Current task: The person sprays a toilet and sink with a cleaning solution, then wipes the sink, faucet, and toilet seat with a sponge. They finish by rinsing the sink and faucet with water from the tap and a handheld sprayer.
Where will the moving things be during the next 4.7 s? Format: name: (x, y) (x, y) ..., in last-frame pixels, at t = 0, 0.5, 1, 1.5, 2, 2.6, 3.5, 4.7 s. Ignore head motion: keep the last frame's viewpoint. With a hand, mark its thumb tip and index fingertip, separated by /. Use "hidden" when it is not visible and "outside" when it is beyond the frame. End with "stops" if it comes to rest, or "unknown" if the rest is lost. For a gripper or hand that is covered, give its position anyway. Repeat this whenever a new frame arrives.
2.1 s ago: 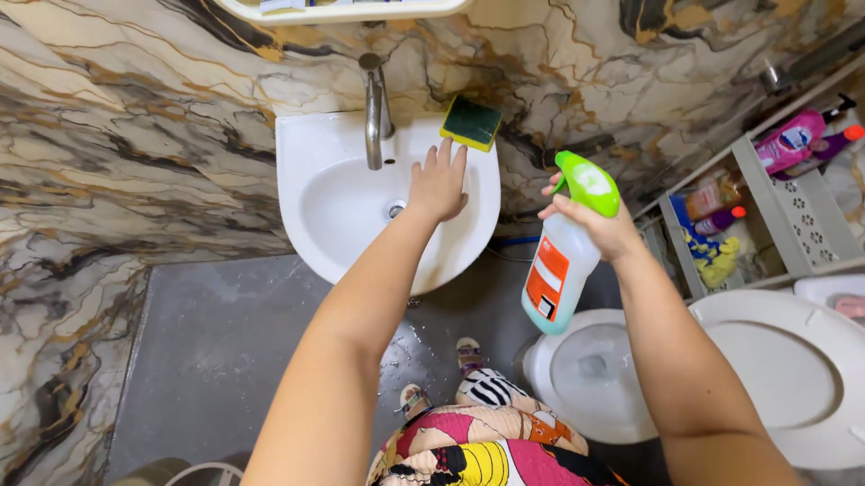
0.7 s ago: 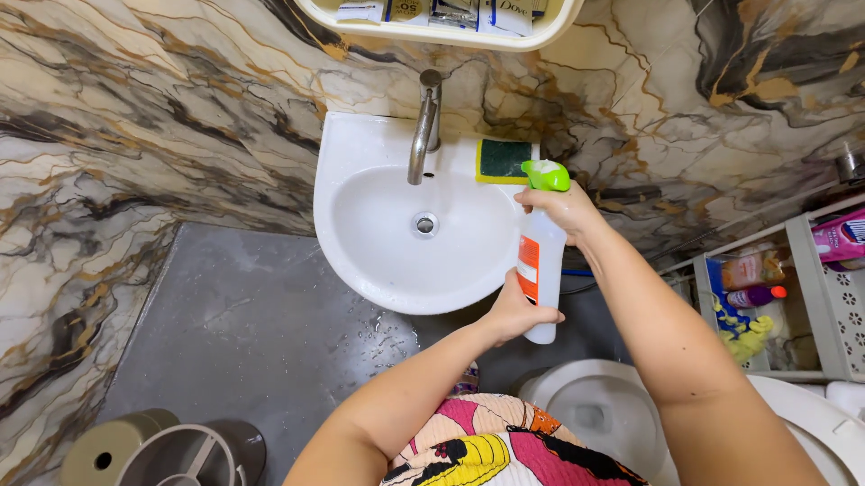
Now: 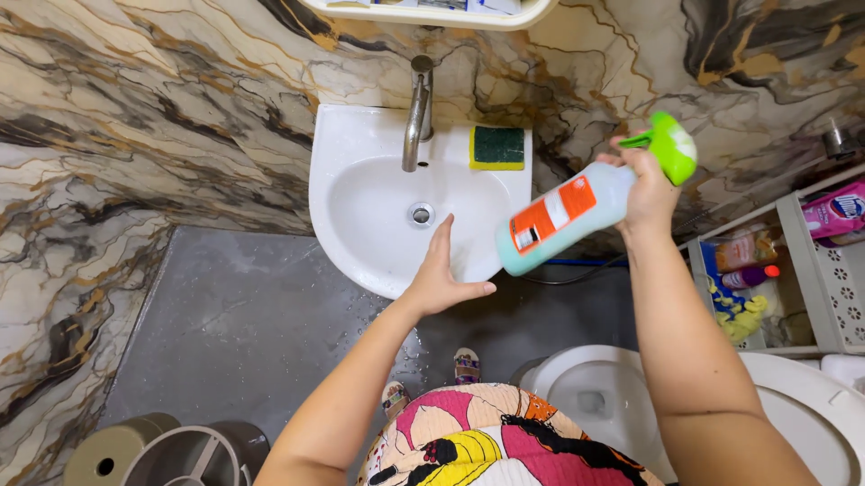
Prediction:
spray bottle with green trigger: (584, 207) (552, 230) (544, 224) (532, 215) (526, 235) (523, 241) (443, 242) (557, 315)
left hand: (490, 289)/(448, 214) (532, 305)/(497, 217) (531, 298)/(490, 223) (516, 298)/(472, 213) (524, 311)/(489, 246) (535, 319)/(497, 256) (466, 325)/(414, 252) (415, 233)/(415, 219)
right hand: (628, 154)/(634, 129) (582, 173)/(573, 158) (559, 168)/(557, 170) (553, 151)/(547, 155) (520, 177)/(519, 171) (507, 187)/(511, 183) (417, 189)/(422, 176) (533, 277)/(529, 247)

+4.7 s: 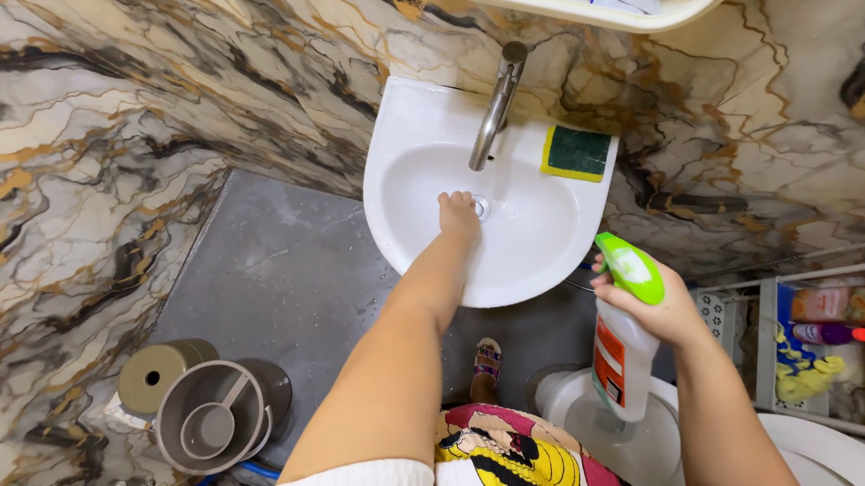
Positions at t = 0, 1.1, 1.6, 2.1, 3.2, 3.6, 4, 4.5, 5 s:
spray bottle with green trigger: (626, 337) (506, 279) (596, 311) (602, 353) (588, 360) (620, 398) outside outside outside
white toilet seat ring: (814, 456) (814, 456) (814, 456) (814, 456) (814, 456) (814, 456) (814, 456) (814, 456) outside
left hand: (466, 225)/(467, 210) (534, 340)/(498, 286) (623, 381)/(583, 313) (618, 435)/(589, 348) (598, 425)/(571, 348) (603, 462)/(600, 373) outside/(652, 480) outside outside
right hand: (603, 292)/(602, 259) (475, 227)/(481, 216) (571, 251)/(573, 241) (583, 300)/(587, 289) (582, 310)/(586, 297) (633, 353)/(646, 332) outside outside outside

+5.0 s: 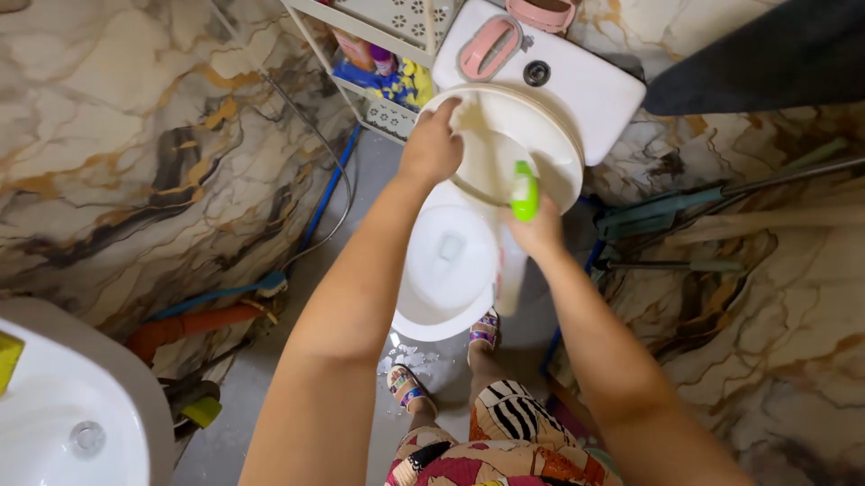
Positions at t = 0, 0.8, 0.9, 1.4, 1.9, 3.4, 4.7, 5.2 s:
spray bottle with green trigger: (514, 250) (510, 299) (532, 306) (557, 249) (572, 312) (435, 423) (601, 297) (530, 261)
white toilet seat ring: (500, 151) (498, 156) (494, 159) (456, 220) (484, 155) (520, 192) (471, 173) hidden
white toilet lid: (500, 151) (500, 151) (500, 151) (500, 151) (500, 151) (500, 151) (483, 163) (437, 252)
left hand: (456, 139)/(457, 99) (499, 123)/(524, 88) (520, 126)/(520, 98) (446, 232)/(401, 186) (515, 98)/(509, 66) (446, 465)/(439, 429) (463, 173)/(476, 123) (396, 322)/(395, 315)
right hand: (502, 209)/(516, 187) (495, 265)/(505, 245) (517, 275)/(528, 247) (529, 216)/(543, 188) (543, 282)/(552, 250) (414, 389)/(419, 377) (594, 268)/(597, 234) (549, 229)/(578, 197)

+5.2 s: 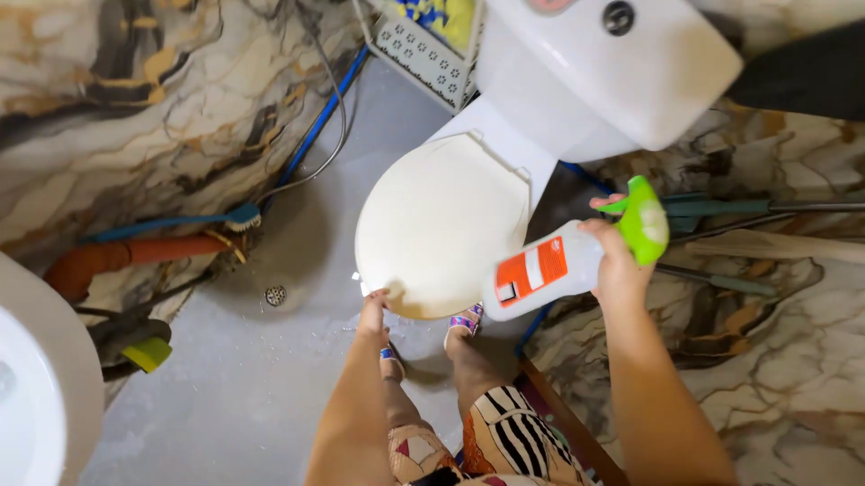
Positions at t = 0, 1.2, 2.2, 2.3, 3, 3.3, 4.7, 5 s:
spray bottle with green trigger: (565, 261) (446, 333) (399, 406) (417, 399) (484, 303) (489, 262) (652, 222) (624, 271)
left hand: (388, 299)/(386, 290) (453, 383)/(435, 328) (395, 464)/(387, 402) (411, 453)/(403, 390) (482, 357)/(463, 295) (501, 313)/(479, 264) (655, 286)/(609, 207) (622, 328)/(586, 251)
right hand: (597, 225)/(640, 191) (431, 291)/(441, 280) (392, 366)/(403, 361) (416, 359)/(425, 356) (479, 256)/(488, 250) (474, 216)/(483, 212) (647, 168)/(658, 153) (634, 215)/(641, 206)

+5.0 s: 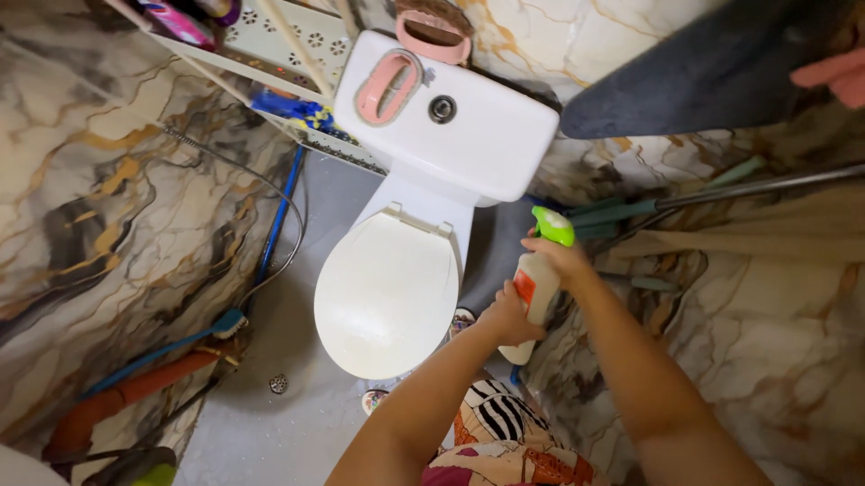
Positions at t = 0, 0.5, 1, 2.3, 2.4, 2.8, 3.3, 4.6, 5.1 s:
spray bottle with green trigger: (534, 286) (514, 320) (474, 348) (269, 388) (274, 377) (293, 312) (294, 311) (402, 458) (413, 480)
left hand: (544, 337)/(504, 275) (523, 364)/(489, 315) (478, 393)/(453, 345) (275, 428)/(263, 417) (274, 415)/(263, 404) (279, 346)/(275, 339) (279, 346)/(275, 340) outside outside
right hand: (526, 238)/(532, 227) (514, 277)/(516, 268) (473, 311)/(475, 306) (224, 372)/(254, 339) (232, 359)/(261, 329) (272, 276)/(297, 269) (266, 278)/(292, 281) (378, 477)/(387, 450) (382, 480)/(394, 451)

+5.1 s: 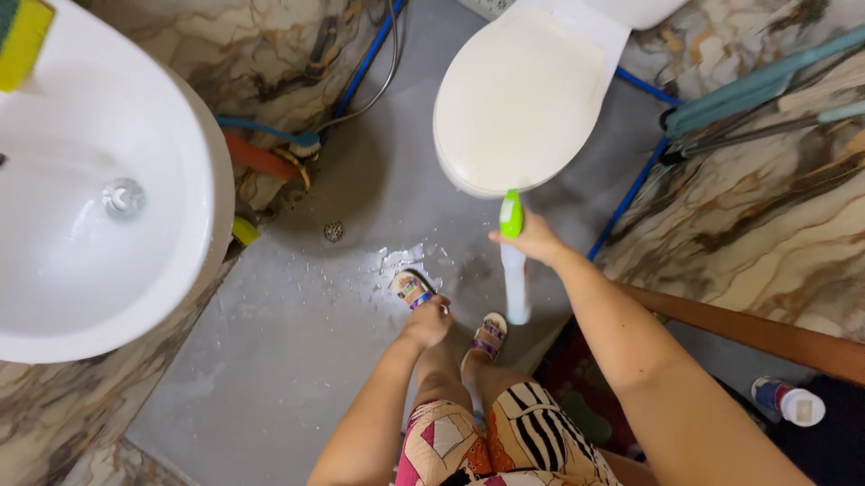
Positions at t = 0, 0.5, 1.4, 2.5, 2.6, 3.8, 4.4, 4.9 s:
spray bottle with green trigger: (514, 261) (550, 203) outside outside outside outside outside outside
left hand: (452, 317)/(444, 304) (456, 256)/(447, 239) outside outside outside outside outside outside
right hand: (496, 237)/(508, 220) (540, 147)/(540, 148) outside outside outside outside outside outside

